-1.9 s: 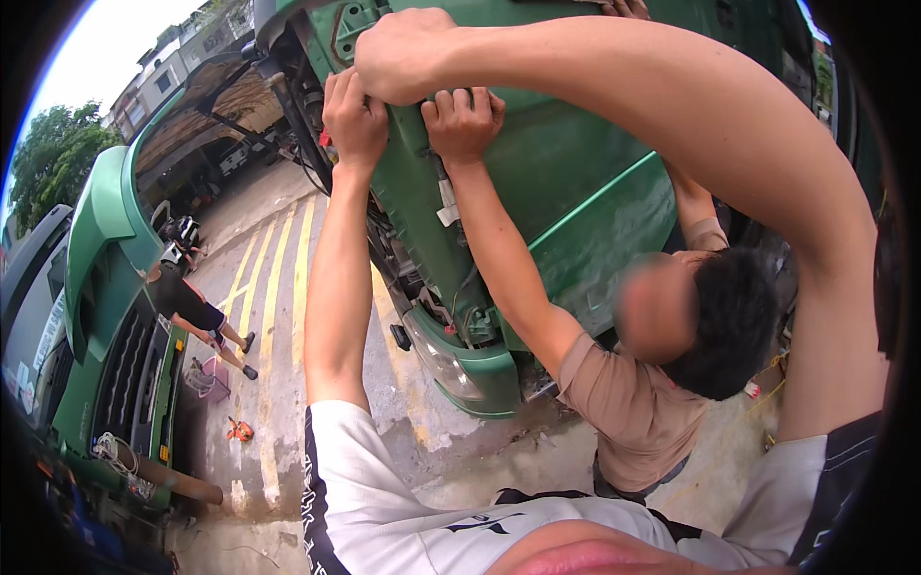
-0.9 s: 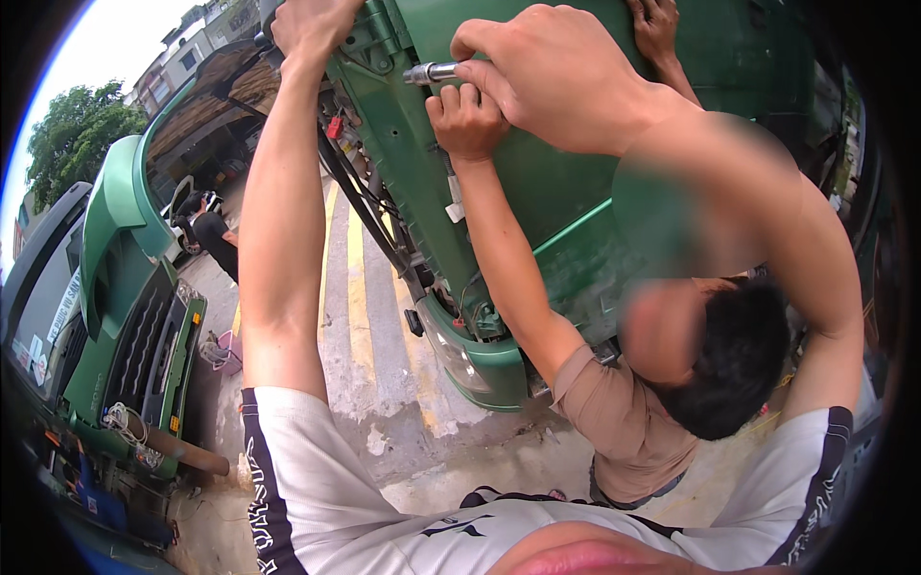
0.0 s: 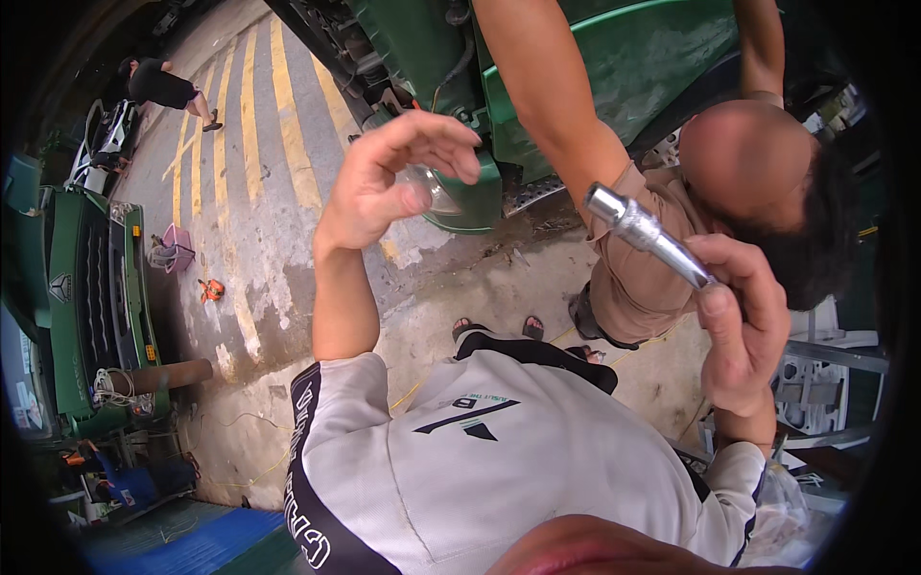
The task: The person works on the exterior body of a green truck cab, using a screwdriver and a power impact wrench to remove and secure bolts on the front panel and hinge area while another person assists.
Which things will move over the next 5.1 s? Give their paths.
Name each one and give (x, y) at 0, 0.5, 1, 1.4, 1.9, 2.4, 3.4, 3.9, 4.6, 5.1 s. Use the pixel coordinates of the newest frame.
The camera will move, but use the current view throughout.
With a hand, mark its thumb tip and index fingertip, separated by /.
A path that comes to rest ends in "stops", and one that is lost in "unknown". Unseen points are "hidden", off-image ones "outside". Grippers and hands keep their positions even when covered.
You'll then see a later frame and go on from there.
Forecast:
silver socket wrench: (656, 240) (351, 283) (337, 312) (178, 85) hidden hidden hidden hidden hidden hidden
orange and black screwdriver: hidden (423, 102) (400, 83) (332, 33) hidden hidden hidden hidden hidden hidden
left hand: (401, 183)/(463, 122) (342, 265)/(349, 277) (344, 300)/(348, 312) (212, 50)/(211, 72) unknown
right hand: (697, 285)/(692, 244) (399, 142)/(401, 130) (407, 100)/(411, 92) (325, 91)/(350, 38) unknown

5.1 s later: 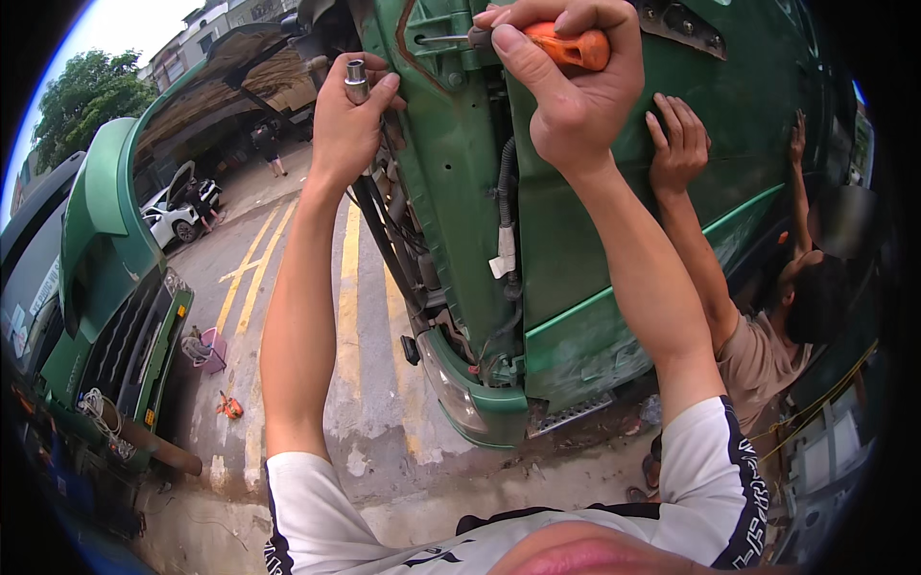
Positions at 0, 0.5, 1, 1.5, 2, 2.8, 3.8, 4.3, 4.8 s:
silver socket wrench: (357, 83) (369, 109) (412, 87) (407, 88) (407, 113) (443, 156) (441, 167) stops
orange and black screwdriver: (521, 40) outside (637, 50) (628, 36) (535, 32) (564, 20) (541, 52) (544, 39) (538, 53)
left hand: (400, 74)/(387, 64) (404, 102)/(394, 93) (451, 85)/(385, 25) (457, 78)/(392, 29) (451, 111)/(394, 93) (446, 157)/(424, 132) (428, 163)/(424, 142) stops
right hand: (511, 29)/(565, 26) outside (601, 55)/(674, 42) (609, 59)/(669, 34) (559, 21)/(609, 15) outside (550, 33)/(624, 50) (563, 18)/(630, 25) (562, 40)/(632, 41)

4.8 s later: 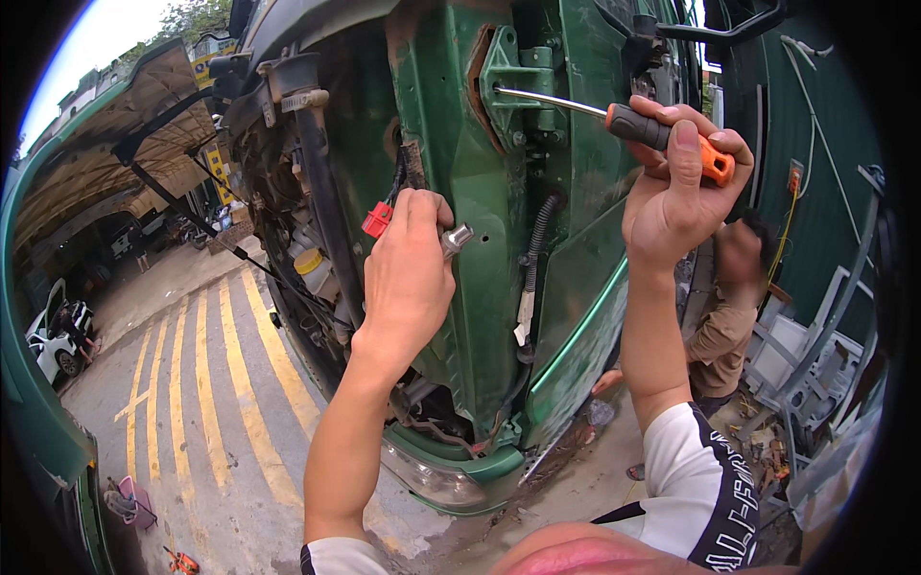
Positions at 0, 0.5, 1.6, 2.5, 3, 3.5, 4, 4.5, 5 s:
silver socket wrench: (453, 241) (430, 251) (442, 145) (449, 67) (406, 82) (410, 76) (409, 74) (400, 82) (399, 86)
orange and black screwdriver: (642, 129) (652, 52) (589, 10) hidden hidden hidden outside (613, 34) hidden
left hand: (439, 242)/(434, 217) (438, 245)/(424, 225) (487, 141)/(435, 134) (511, 74)/(442, 91) (467, 87)/(407, 105) (475, 78)/(410, 91) (470, 82)/(421, 83) (455, 86)/(413, 87) (453, 82)/(413, 77)
right hand: (691, 131)/(719, 135) (677, 35)/(706, 47) outside/(597, 6) outside/(597, 16) outside/(593, 18) outside/(585, 0) outside outside/(593, 14) (520, 14)/(514, 24)

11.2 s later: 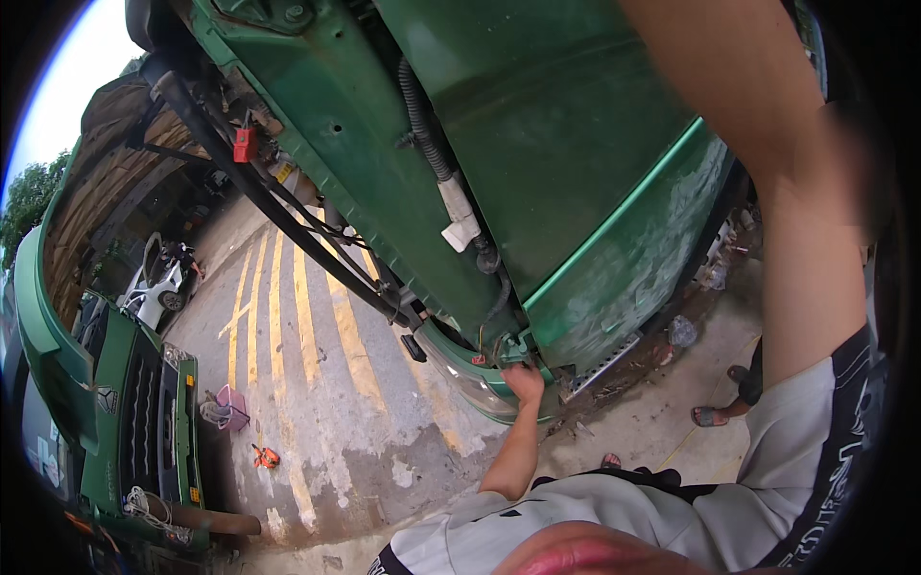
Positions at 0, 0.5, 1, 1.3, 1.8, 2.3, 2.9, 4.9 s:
left hand: (529, 360)/(520, 361) (518, 368)/(512, 361) (515, 406)/(494, 390) (336, 252)/(297, 205) outside outside outside unknown

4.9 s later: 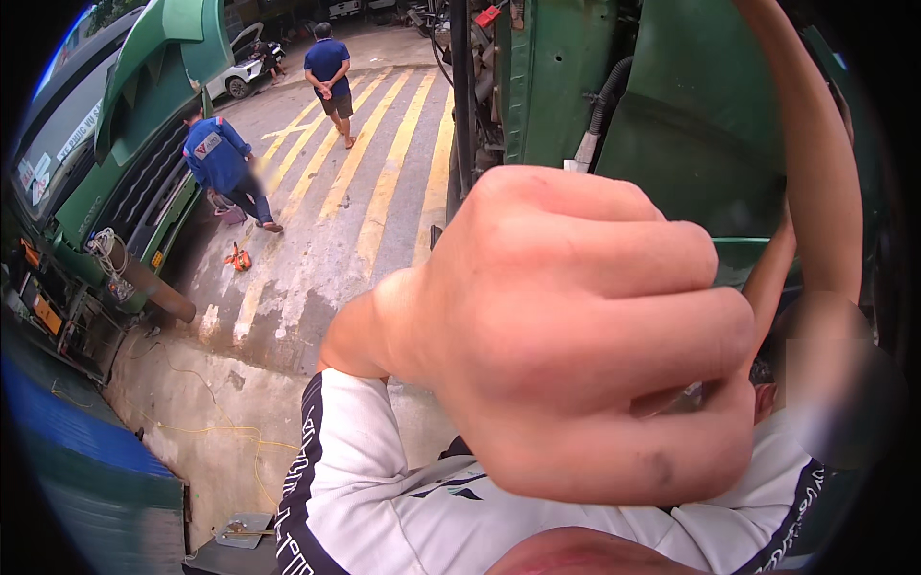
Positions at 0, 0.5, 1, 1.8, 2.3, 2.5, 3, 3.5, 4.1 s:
left hand: (721, 391)/(748, 388) outside (536, 91)/(527, 83) outside outside outside outside outside outside

